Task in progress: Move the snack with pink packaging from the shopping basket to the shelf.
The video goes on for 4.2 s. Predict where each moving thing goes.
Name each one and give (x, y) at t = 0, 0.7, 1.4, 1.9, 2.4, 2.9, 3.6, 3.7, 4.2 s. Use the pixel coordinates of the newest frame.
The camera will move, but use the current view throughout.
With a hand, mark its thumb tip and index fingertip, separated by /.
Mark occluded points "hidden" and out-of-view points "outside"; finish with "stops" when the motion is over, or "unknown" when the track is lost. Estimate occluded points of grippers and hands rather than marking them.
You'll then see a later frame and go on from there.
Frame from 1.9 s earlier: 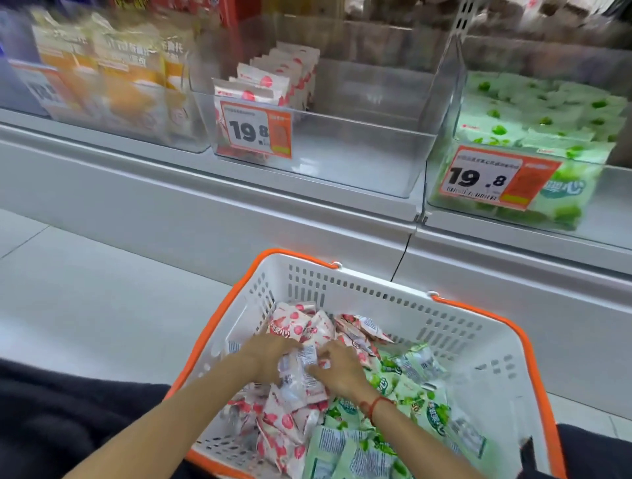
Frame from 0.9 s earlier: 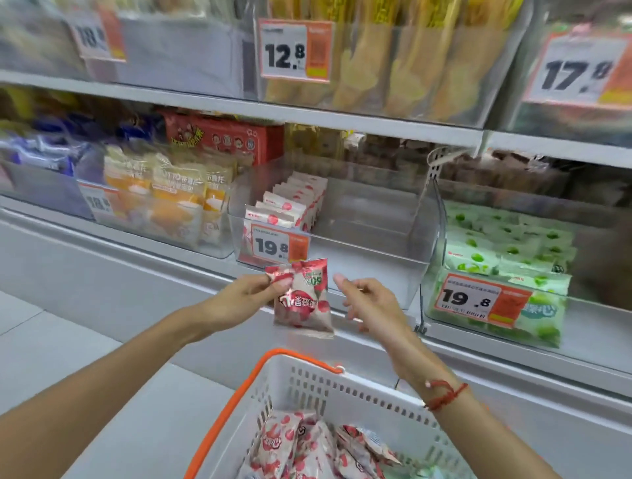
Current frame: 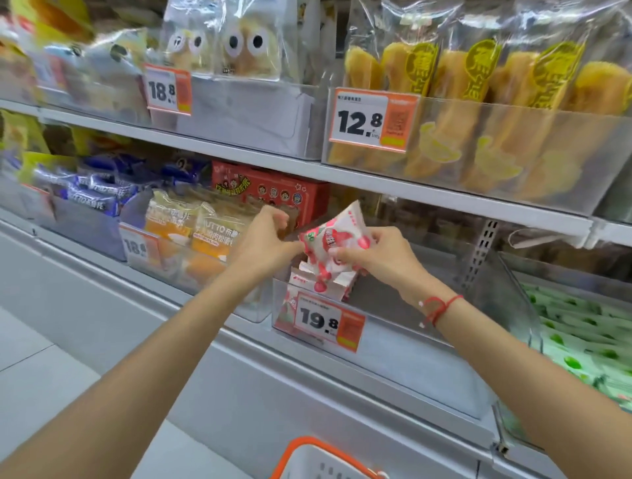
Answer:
pink snack packet: (335, 243) (317, 281) (315, 284) (315, 284) (315, 284) hidden hidden hidden hidden
pink snack packet: outside outside outside outside outside (416, 298) (315, 241) (320, 238) (328, 239)
left hand: (308, 242)/(292, 219) (303, 258)/(316, 256) (330, 329)/(339, 312) outside outside (361, 288)/(364, 278) (303, 238)/(301, 236) (301, 238)/(301, 236) (303, 239)/(306, 238)
right hand: (330, 250)/(337, 245) (331, 291)/(330, 285) (383, 339)/(376, 330) outside outside (381, 296)/(385, 276) (315, 293)/(316, 267) (314, 292)/(319, 276) (325, 268)/(326, 266)

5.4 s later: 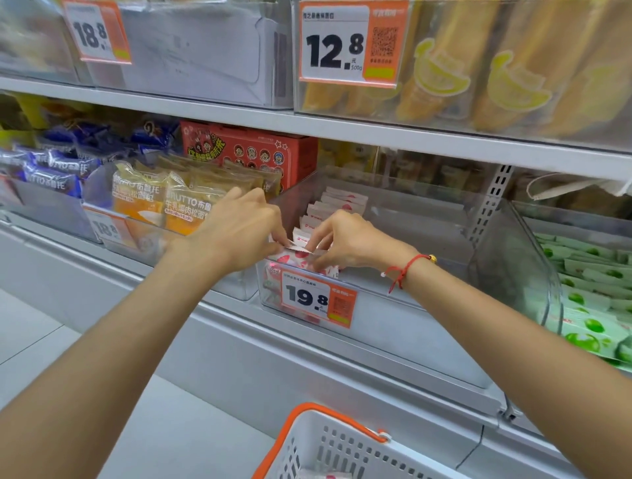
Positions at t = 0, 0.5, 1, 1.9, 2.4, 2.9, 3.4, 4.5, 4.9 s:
pink snack packet: hidden hidden hidden hidden outside outside outside (387, 224) (382, 222)
left hand: (290, 244)/(297, 236) (287, 247)/(303, 234) (292, 239)/(307, 240) (283, 241)/(300, 243) (320, 283)/(328, 282) outside outside (345, 245)/(338, 232) (352, 247)/(342, 231)
right hand: (304, 269)/(302, 255) (325, 259)/(325, 245) (314, 255)/(310, 240) (315, 245)/(315, 244) (358, 300)/(348, 302) outside outside (385, 225)/(396, 228) (368, 216)/(404, 219)

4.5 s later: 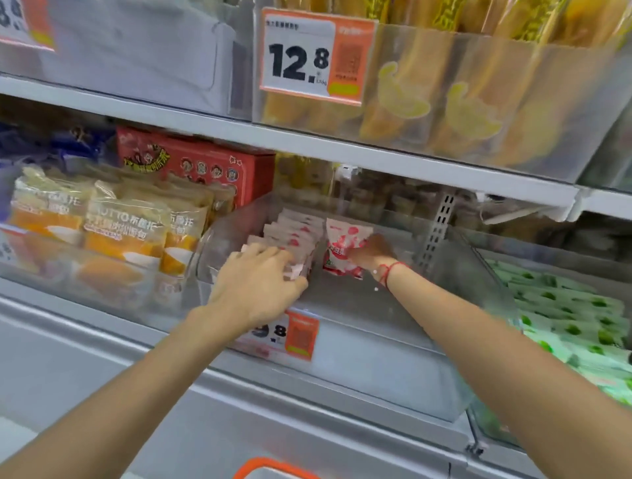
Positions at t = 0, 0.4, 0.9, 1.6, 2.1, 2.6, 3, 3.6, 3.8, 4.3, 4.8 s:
pink snack packet: hidden hidden hidden outside outside outside outside (445, 446) (413, 286) (337, 259) (336, 251)
left hand: (304, 269)/(296, 256) (311, 271)/(301, 254) (309, 270)/(302, 250) (336, 362)/(336, 365) outside outside outside (361, 334)/(374, 350) (309, 276)/(313, 259) (312, 283)/(303, 255) (315, 282)/(306, 253)
right hand: (343, 249)/(353, 252) (325, 240)/(360, 244) (337, 246)/(349, 250) (383, 376)/(388, 372) outside outside outside (405, 407)/(417, 402) (400, 287)/(409, 283) (335, 258)/(354, 253) (335, 247)/(339, 252)

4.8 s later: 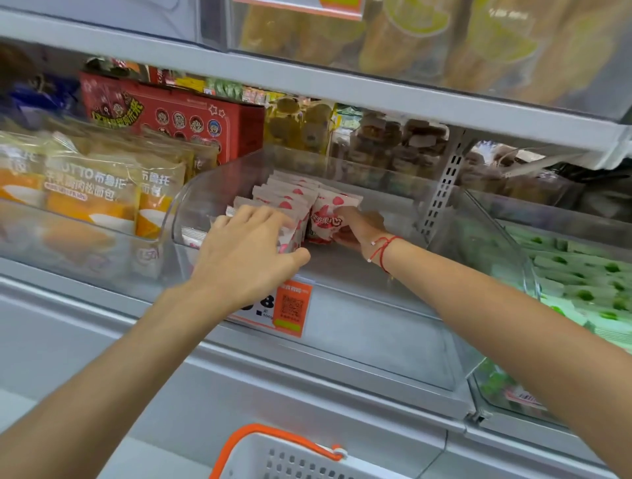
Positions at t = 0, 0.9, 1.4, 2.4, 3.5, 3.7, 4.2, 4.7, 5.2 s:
pink snack packet: outside outside outside (362, 429) (331, 225) stops
left hand: (308, 245)/(299, 215) (328, 311)/(329, 305) outside (344, 428)/(347, 409) (291, 239)/(305, 247) (295, 237)/(305, 246) (294, 232)/(302, 235) (320, 296)/(329, 289) outside
right hand: (331, 211)/(337, 217) (372, 313)/(376, 297) outside (367, 411)/(371, 377) (322, 216)/(333, 230) (326, 215)/(334, 226) (333, 235)/(336, 226) (370, 264)/(382, 250) outside

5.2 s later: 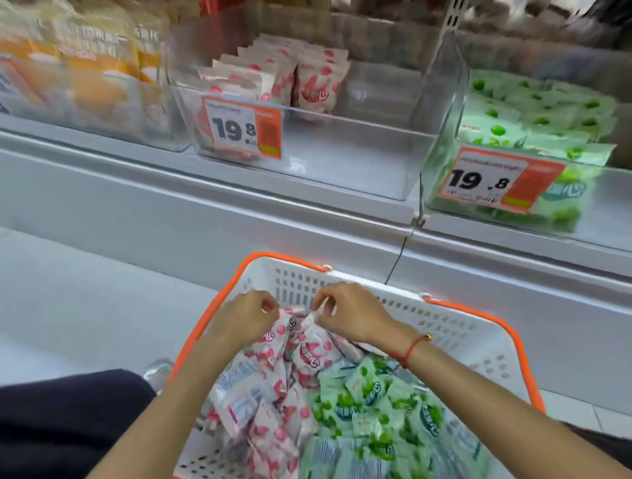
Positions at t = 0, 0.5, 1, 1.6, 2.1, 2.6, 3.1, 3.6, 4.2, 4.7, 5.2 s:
pink snack packet: (314, 353) (306, 355) (325, 302) (329, 46) (312, 95) (315, 98) (312, 94) (312, 94) (312, 94) (312, 94) hidden
pink snack packet: (273, 339) (273, 339) (273, 339) (273, 339) (273, 339) (273, 339) (273, 339) (273, 339) (279, 337) (283, 237) (331, 57)
left hand: (276, 311)/(279, 309) (286, 365)/(285, 341) (309, 296)/(299, 300) (264, 50)/(276, 65) (264, 90)/(267, 78) (258, 83)/(264, 87) (262, 65)/(264, 55) (269, 299)/(278, 296) (265, 345)/(267, 337) (277, 223)/(279, 236) (260, 80)/(260, 76)
right hand: (315, 318)/(312, 310) (310, 359)/(320, 352) (314, 283)/(325, 284) (330, 61)/(328, 67) (312, 96)/(326, 94) (302, 91)/(324, 97) (308, 81)/(312, 68) (304, 315)/(304, 324) (291, 338)/(294, 345) (290, 240)/(295, 227) (334, 40)/(344, 37)

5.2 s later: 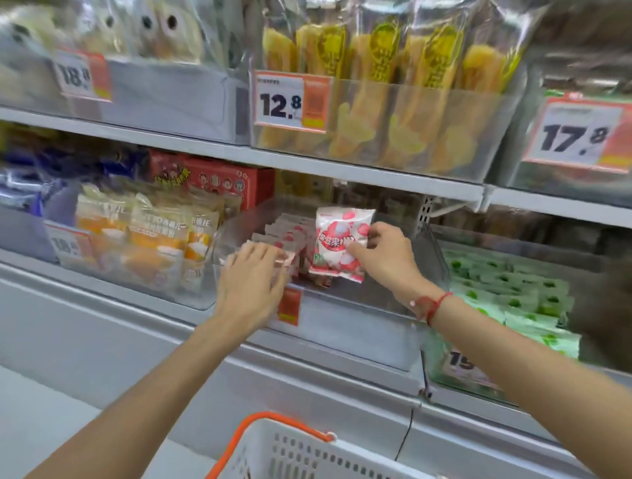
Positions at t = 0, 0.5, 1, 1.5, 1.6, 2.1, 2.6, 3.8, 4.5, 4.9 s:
pink snack packet: (341, 243) (320, 264) (316, 266) (319, 264) (318, 264) (320, 256) (320, 256) (320, 256) hidden hidden
pink snack packet: outside outside outside outside outside outside outside (334, 325) (311, 265) (307, 270)
left hand: (287, 263)/(285, 256) (279, 266)/(281, 264) (279, 267)/(282, 262) (282, 263)/(283, 254) (281, 263)/(282, 252) (284, 398)/(287, 384) outside (310, 316)/(310, 310) (281, 265)/(282, 259) (282, 266)/(281, 260)
right hand: (345, 240)/(353, 238) (309, 268)/(327, 255) (311, 280)/(306, 248) (317, 273)/(311, 254) (320, 268)/(314, 256) (319, 441)/(323, 435) outside (323, 322)/(330, 308) (316, 273)/(334, 262) (319, 264)/(298, 248)

